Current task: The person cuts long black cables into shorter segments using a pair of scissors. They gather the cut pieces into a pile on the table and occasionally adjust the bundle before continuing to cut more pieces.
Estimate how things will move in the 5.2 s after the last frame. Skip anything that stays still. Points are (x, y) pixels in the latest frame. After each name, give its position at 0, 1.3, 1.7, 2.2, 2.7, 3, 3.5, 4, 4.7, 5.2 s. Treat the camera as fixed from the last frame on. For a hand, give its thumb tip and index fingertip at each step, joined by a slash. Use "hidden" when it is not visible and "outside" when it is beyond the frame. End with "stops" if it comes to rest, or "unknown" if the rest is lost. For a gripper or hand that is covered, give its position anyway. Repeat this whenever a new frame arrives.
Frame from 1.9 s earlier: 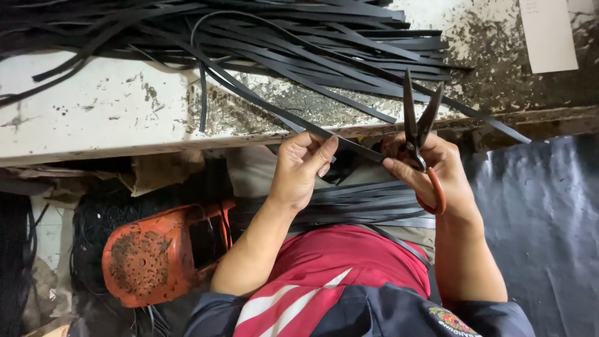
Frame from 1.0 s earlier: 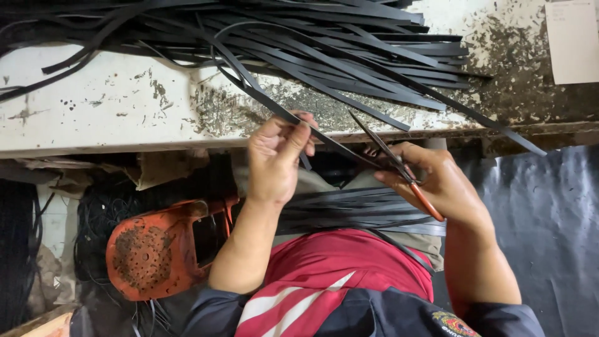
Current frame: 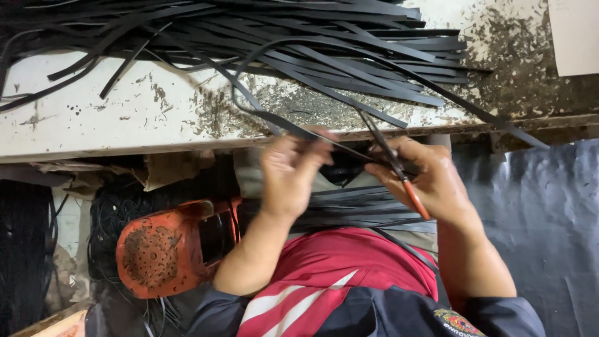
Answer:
scissors with orange handles: (398, 170) (412, 169) (422, 176) (385, 168) (382, 173) (401, 167) (403, 174) (399, 171) (408, 174) (409, 192)
long flat black strip: (276, 120) (306, 116) (282, 129) (306, 124) (308, 134) (302, 134) (304, 146) (303, 136) (313, 137) (288, 184)
left hand: (332, 143)/(329, 135) (313, 135)/(318, 148) (256, 107)/(269, 101) (321, 129)/(331, 124) (315, 133)/(323, 131) (272, 119)/(281, 108) (250, 121)/(255, 111) (271, 118)/(276, 108) (282, 125)/(286, 114) (175, 171)/(178, 172)
right hand: (369, 170)/(372, 160) (392, 174)/(392, 169) (398, 182)/(406, 179) (355, 170)/(359, 167) (355, 177)/(357, 171) (378, 170)/(379, 167) (383, 181)/(379, 171) (377, 176)/(378, 173) (384, 182)/(389, 180) (390, 202)/(395, 202)

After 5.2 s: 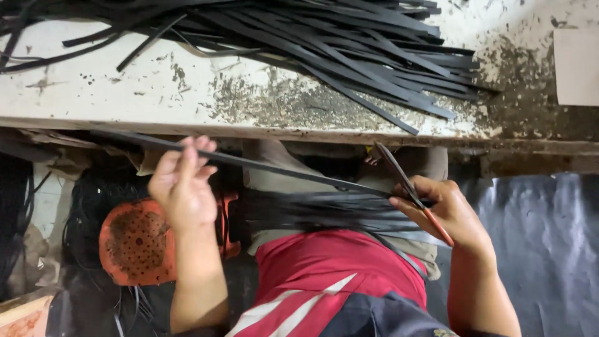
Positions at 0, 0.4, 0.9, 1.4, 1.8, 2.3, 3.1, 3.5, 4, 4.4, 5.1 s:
scissors with orange handles: (414, 197) (356, 209) (403, 225) (394, 207) (403, 168) (376, 81) (377, 46) (415, 18) (457, 26) (504, 17) (472, 37)
long flat black strip: (299, 175) (324, 209) (336, 218) (350, 204) hidden hidden hidden hidden hidden hidden hidden
long flat black strip: hidden hidden hidden hidden hidden hidden (317, 51) (329, 34) (371, 37) (361, 33) (343, 11)
left hand: (191, 149)/(193, 150) (333, 217)/(329, 201) (285, 216)/(288, 210) (326, 214)/(325, 205) (331, 204)/(335, 196) (320, 28)/(320, 10) (312, 54)/(309, 49) (306, 40)/(312, 27) (353, 41)/(365, 18) (341, 35)/(351, 16) (334, 19)/(341, 6)
right hand: (394, 204)/(400, 205) (343, 220)/(342, 215) (389, 240)/(391, 224) (385, 220)/(389, 206) (376, 174)/(378, 167) (353, 88)/(357, 82) (352, 51)/(357, 44) (390, 25)/(387, 31) (427, 29)/(419, 41) (471, 16)/(472, 13) (443, 33)/(454, 15)

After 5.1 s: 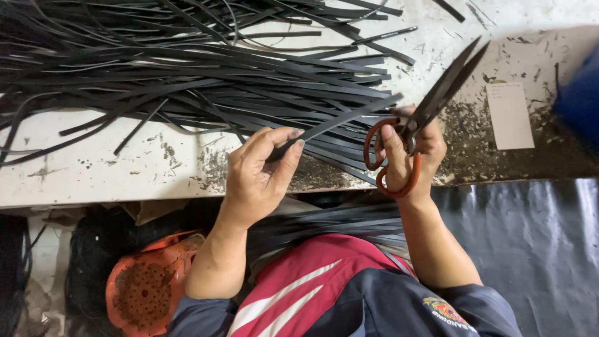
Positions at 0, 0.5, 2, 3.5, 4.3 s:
scissors with orange handles: (412, 127) (364, 139) (407, 169) (424, 168) (411, 173)
long flat black strip: (304, 137) (308, 144) (321, 146) stops
left hand: (298, 143)/(302, 132) (303, 155)/(309, 145) (340, 161)/(338, 160) (337, 160)/(333, 162) (335, 160)/(329, 162)
right hand: (389, 125)/(396, 109) (348, 149)/(342, 137) (383, 188)/(406, 151) (402, 190)/(415, 151) (390, 193)/(405, 159)

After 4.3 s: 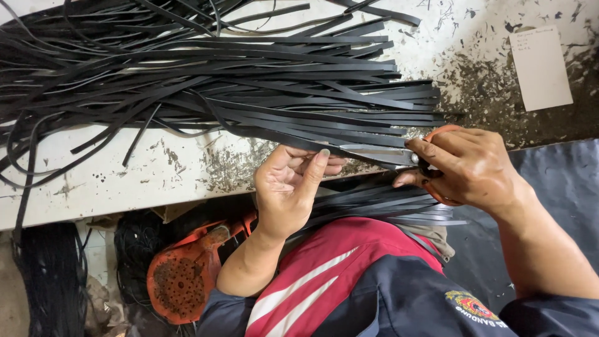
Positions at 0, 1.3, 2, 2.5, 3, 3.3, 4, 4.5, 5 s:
scissors with orange handles: (416, 158) (404, 149) (401, 147) (402, 150) (399, 152) (397, 151) (388, 150) (385, 152) (381, 151)
long flat black strip: (309, 143) (294, 136) (290, 136) stops
left hand: (326, 158)/(320, 160) (307, 146)/(306, 142) (308, 149)/(305, 150) (309, 148)/(306, 147) (310, 150)/(307, 147) (311, 150)/(308, 152) (313, 153)/(308, 155) stops
right hand: (394, 182)/(408, 143) (374, 159)/(381, 150) (383, 166)/(398, 134) (384, 171)/(397, 136) (381, 174)/(394, 141) (376, 174)/(392, 140) (370, 170)/(385, 140) (370, 172)/(383, 141) (363, 175)/(381, 142)

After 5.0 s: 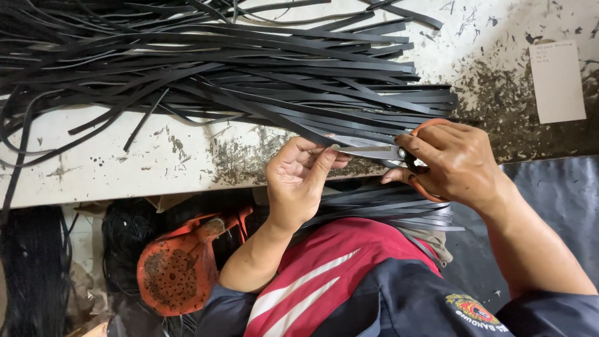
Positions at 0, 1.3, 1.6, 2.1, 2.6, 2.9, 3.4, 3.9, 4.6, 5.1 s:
scissors with orange handles: (402, 154) (400, 157) (404, 160) (411, 166) (421, 171) (420, 171) (403, 170) (424, 176) (418, 172) (421, 169)
long flat black strip: (309, 135) (311, 130) (308, 131) (326, 139) (323, 143) (324, 143) (330, 137) (317, 142) (321, 142) (327, 143)
left hand: (334, 154)/(328, 153) (343, 150)/(338, 137) (329, 145)/(326, 131) (354, 165)/(349, 149) (348, 165)/(345, 155) (351, 166)/(347, 155) (365, 165)/(359, 155) (335, 159)/(333, 148) (339, 158)/(334, 153) (341, 159)/(337, 151)
right hand: (381, 176)/(401, 144) (373, 164)/(376, 162) (375, 169)/(381, 164) (381, 173)/(386, 156) (397, 186)/(418, 159) (396, 188)/(418, 160) (376, 174)/(380, 160) (397, 200)/(413, 163) (395, 191)/(416, 159) (396, 192)/(417, 159)

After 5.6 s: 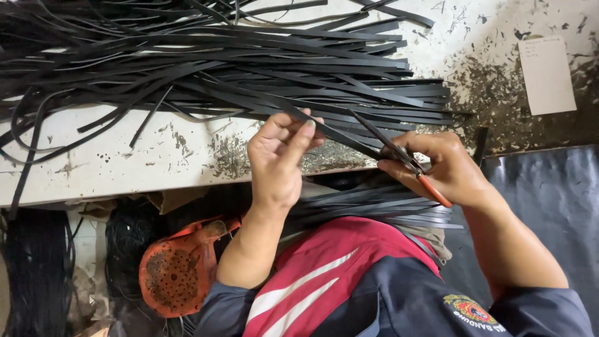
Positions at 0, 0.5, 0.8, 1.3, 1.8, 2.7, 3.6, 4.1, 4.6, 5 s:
scissors with orange handles: (406, 161) (410, 162) (402, 165) (406, 170) (408, 170) (410, 169) (368, 211) (337, 249) (360, 249) (407, 237)
long flat black strip: (323, 127) (330, 134) (335, 133) (331, 138) (332, 139) (327, 134) (314, 207) (313, 249) (332, 255) (347, 239)
left hand: (309, 127)/(307, 117) (316, 131)/(313, 117) (345, 140)/(340, 127) (314, 128)/(313, 114) (322, 134)/(320, 118) (322, 132)/(320, 117) (341, 211)/(339, 199) (324, 254)/(308, 233) (325, 262)/(325, 250) (302, 246)/(302, 238)
right hand: (385, 169)/(385, 159) (384, 168)/(387, 166) (377, 166)/(379, 165) (386, 179)/(389, 179) (387, 182)/(391, 187) (387, 179)/(387, 178) (347, 222)/(357, 224) (328, 257)/(326, 251) (357, 265)/(353, 251) (404, 252)/(411, 238)

